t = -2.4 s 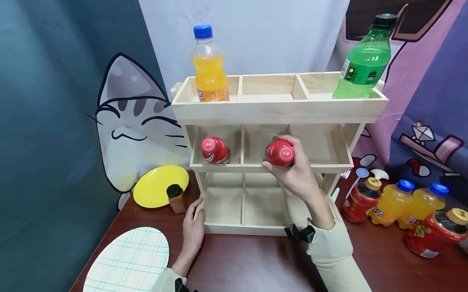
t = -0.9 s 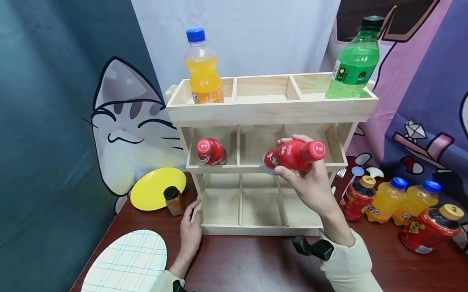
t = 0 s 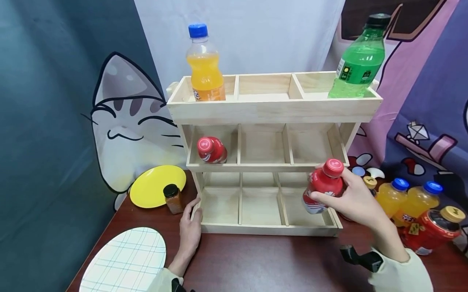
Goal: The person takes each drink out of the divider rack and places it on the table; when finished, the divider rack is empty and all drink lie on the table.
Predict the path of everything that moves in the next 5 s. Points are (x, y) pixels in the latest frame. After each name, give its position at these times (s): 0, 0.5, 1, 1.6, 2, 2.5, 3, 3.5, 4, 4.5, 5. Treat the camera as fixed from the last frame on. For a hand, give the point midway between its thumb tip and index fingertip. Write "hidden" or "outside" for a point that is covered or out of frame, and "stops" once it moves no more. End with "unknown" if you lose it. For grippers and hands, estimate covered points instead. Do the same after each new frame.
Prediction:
red drink bottle with red cap: (322, 187) (360, 196) (394, 217) (394, 225) (397, 224) (399, 223) (402, 225) stops
red drink bottle with red cap: (212, 150) (212, 150) (212, 150) (212, 150) (212, 150) (212, 150) (212, 150) (212, 150) (214, 149) (215, 145) (234, 150)
right hand: (316, 183) (353, 192) (389, 210) (396, 198) (397, 206) (409, 201) (366, 175) (262, 157) (204, 152) (199, 149) (213, 154)

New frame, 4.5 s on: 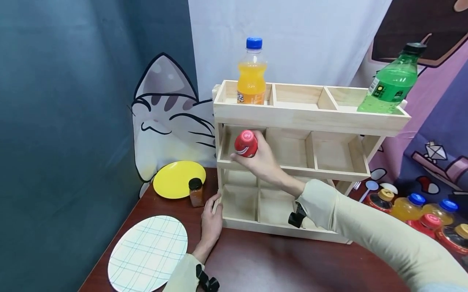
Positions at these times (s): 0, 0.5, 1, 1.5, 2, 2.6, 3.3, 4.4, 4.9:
red drink bottle with red cap: (246, 145) (269, 150) (320, 182) (362, 211) (394, 229) (389, 233) (388, 233) (389, 226) (389, 226)
right hand: (237, 146) (257, 151) (312, 177) (355, 204) (387, 222) (387, 226) (394, 229) (406, 228) (427, 161)

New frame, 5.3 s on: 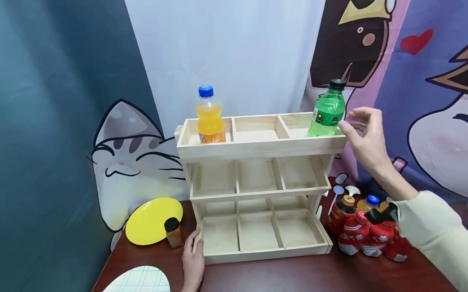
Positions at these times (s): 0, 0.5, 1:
right hand: (349, 116) (321, 102) (320, 100)

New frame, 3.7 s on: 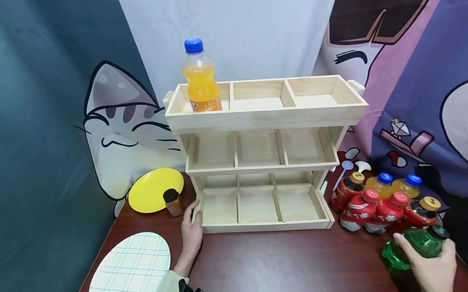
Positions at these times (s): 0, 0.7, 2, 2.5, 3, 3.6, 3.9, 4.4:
green Sprite bottle: (413, 247) (416, 241) (413, 290) stops
orange Fanta bottle with blue cap: (202, 83) (202, 83) (202, 83) (202, 83) (202, 83) (200, 86) (201, 83) (207, 56)
right hand: (419, 233) (432, 231) unknown

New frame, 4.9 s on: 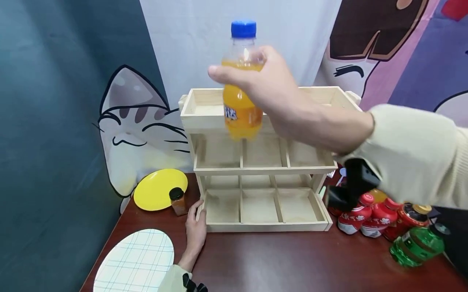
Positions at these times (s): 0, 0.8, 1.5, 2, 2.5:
orange Fanta bottle with blue cap: (243, 86) (295, 202) (308, 236) (316, 237) (337, 235)
right hand: (225, 65) (285, 191) (302, 228) (314, 231) (340, 228)

